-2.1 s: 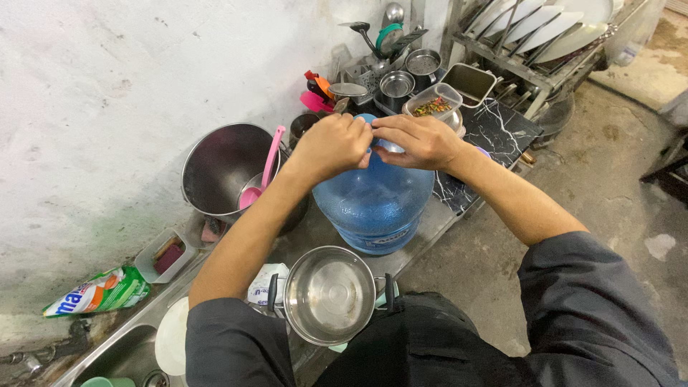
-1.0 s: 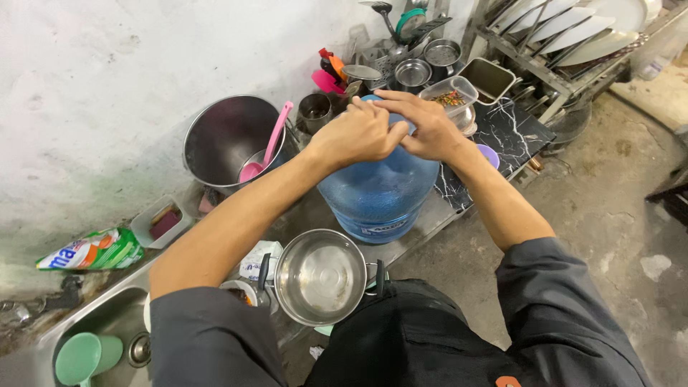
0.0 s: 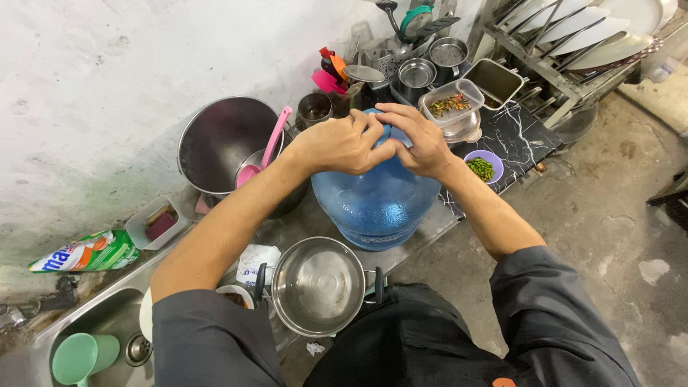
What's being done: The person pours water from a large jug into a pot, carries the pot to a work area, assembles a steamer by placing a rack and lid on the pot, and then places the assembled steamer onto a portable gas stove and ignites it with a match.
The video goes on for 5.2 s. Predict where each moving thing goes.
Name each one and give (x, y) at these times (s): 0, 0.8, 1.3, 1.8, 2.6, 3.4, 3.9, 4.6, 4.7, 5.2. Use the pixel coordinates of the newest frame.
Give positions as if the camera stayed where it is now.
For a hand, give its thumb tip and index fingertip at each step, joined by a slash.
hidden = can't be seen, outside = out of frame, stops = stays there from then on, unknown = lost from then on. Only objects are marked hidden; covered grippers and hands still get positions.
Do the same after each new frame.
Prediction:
large blue water jug: (376, 191) (376, 191) (376, 191) (376, 191) (376, 191) (376, 191) (378, 183) (379, 173) (377, 177) (361, 204)
small blue jug cap: (385, 134) (380, 131) (371, 113) (331, 115) hidden hidden hidden hidden hidden hidden
steel pot with black handles: (317, 286) (317, 286) (317, 286) (317, 286) (317, 286) (319, 282) (322, 290) (318, 335) (317, 336) (318, 346)
left hand: (377, 142)/(382, 133) (371, 142)/(375, 123) (374, 125)/(371, 98) (318, 112)/(325, 108) (295, 196)/(295, 186) (318, 321)/(292, 314) (334, 334)/(309, 318) outside/(306, 382) outside/(306, 382) outside
right hand: (390, 138)/(382, 114) (383, 143)/(379, 103) (390, 145)/(375, 99) (386, 140)/(377, 104) (394, 220)/(397, 223) (359, 282)/(369, 273) unknown

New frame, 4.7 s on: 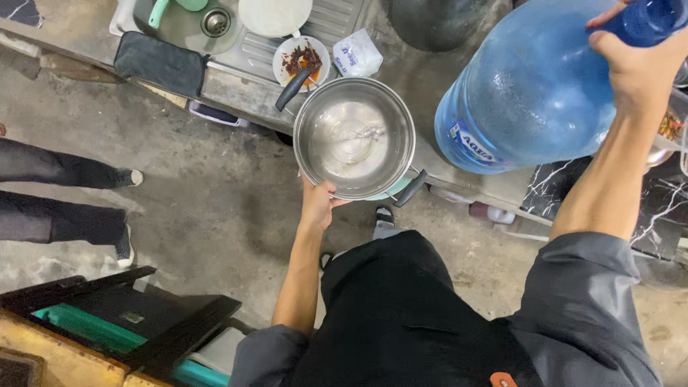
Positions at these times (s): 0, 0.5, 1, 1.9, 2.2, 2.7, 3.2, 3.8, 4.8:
large blue water jug: (537, 86) (509, 83) (452, 92) (413, 109) (405, 101) (408, 102) (408, 104) (405, 105) (399, 111)
steel pot with black handles: (354, 138) (350, 142) (313, 146) (258, 160) (252, 163) (255, 168) (254, 173) (256, 180) (261, 190)
left hand: (333, 187)/(313, 157) (328, 193)/(310, 162) (302, 198)/(278, 169) (251, 206)/(224, 174) (247, 207)/(217, 178) (246, 211)/(218, 180) (246, 218)/(218, 187) (250, 225)/(221, 196) (256, 235)/(227, 207)
right hand: (596, 45)/(613, 23) (515, 47)/(534, 21) (381, 86)/(386, 52) (300, 137)/(293, 105) (297, 140)/(283, 109) (293, 147)/(280, 117) (294, 154)/(278, 121) (295, 163)/(276, 131) (294, 175)/(278, 148)

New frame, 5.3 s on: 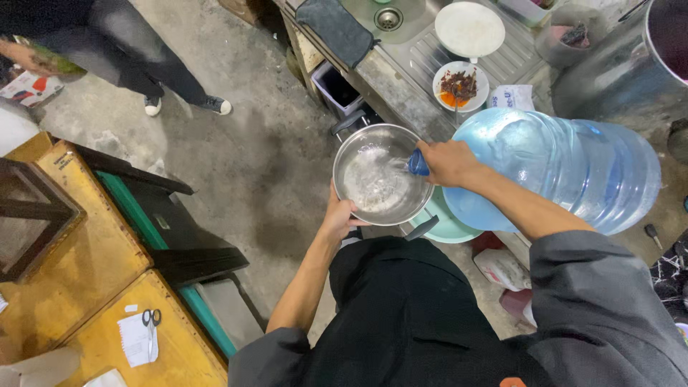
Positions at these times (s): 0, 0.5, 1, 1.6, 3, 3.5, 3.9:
right hand: (427, 179)/(423, 147) (428, 180)/(423, 150) (426, 183)/(419, 154) (427, 183)/(419, 154) (422, 191)/(414, 165) stops

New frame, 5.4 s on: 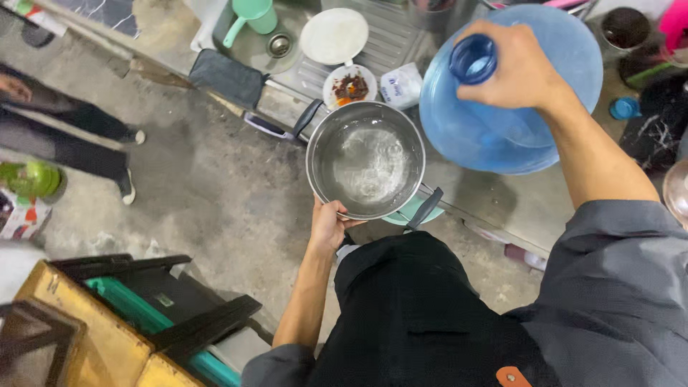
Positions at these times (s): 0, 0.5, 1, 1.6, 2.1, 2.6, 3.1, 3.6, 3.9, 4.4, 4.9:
large blue water jug: (512, 95) (564, 107) (554, 127) (554, 127) (554, 127) (554, 127) (554, 127) hidden hidden hidden hidden
steel pot with black handles: (365, 160) (397, 161) (416, 160) (437, 183) (444, 190) (499, 252) outside outside outside outside outside
left hand: (344, 209)/(331, 179) (374, 205)/(367, 178) (385, 203)/(379, 176) (404, 213)/(396, 179) (400, 129)/(403, 136) (466, 185)/(453, 202) outside outside outside outside outside
right hand: (461, 94)/(459, 57) (577, 86)/(585, 72) (640, 117)/outside (491, 219)/(476, 233) (506, 216)/(493, 233) (569, 300)/(553, 303) outside outside outside outside outside

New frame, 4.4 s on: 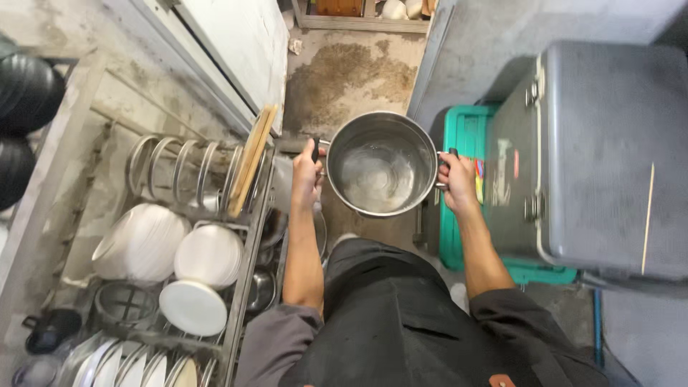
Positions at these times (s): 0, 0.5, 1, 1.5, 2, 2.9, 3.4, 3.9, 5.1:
steel pot with black handles: (382, 163) (357, 32) outside outside outside outside outside outside outside
left hand: (309, 140)/(321, 153) (299, 14)/(311, 28) outside outside outside outside outside outside outside
right hand: (442, 155)/(446, 159) (405, 22)/(407, 27) outside outside outside outside outside outside outside

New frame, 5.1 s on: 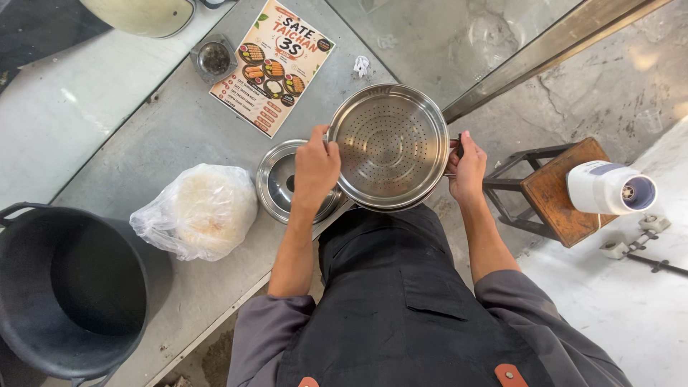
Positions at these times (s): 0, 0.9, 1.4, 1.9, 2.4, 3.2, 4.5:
steel-rimmed lid with black knob: (295, 182) (295, 182) (300, 181) (258, 144) (373, 147) (392, 150) (392, 150)
white plastic bag of food: (199, 212) (199, 212) (199, 212) (199, 212) (199, 212) (199, 212) (215, 207)
left hand: (328, 142)/(327, 128) (340, 147)/(325, 128) (304, 185)/(290, 173) (269, 154)/(253, 144) (375, 159)/(369, 132) (349, 176)/(340, 159) (201, 192)/(204, 205)
right hand: (465, 134)/(452, 146) (466, 132)/(453, 146) (468, 132)/(455, 145) (465, 132)/(452, 143) (465, 131)/(452, 143) (453, 145)/(467, 135) (388, 159)/(394, 156)

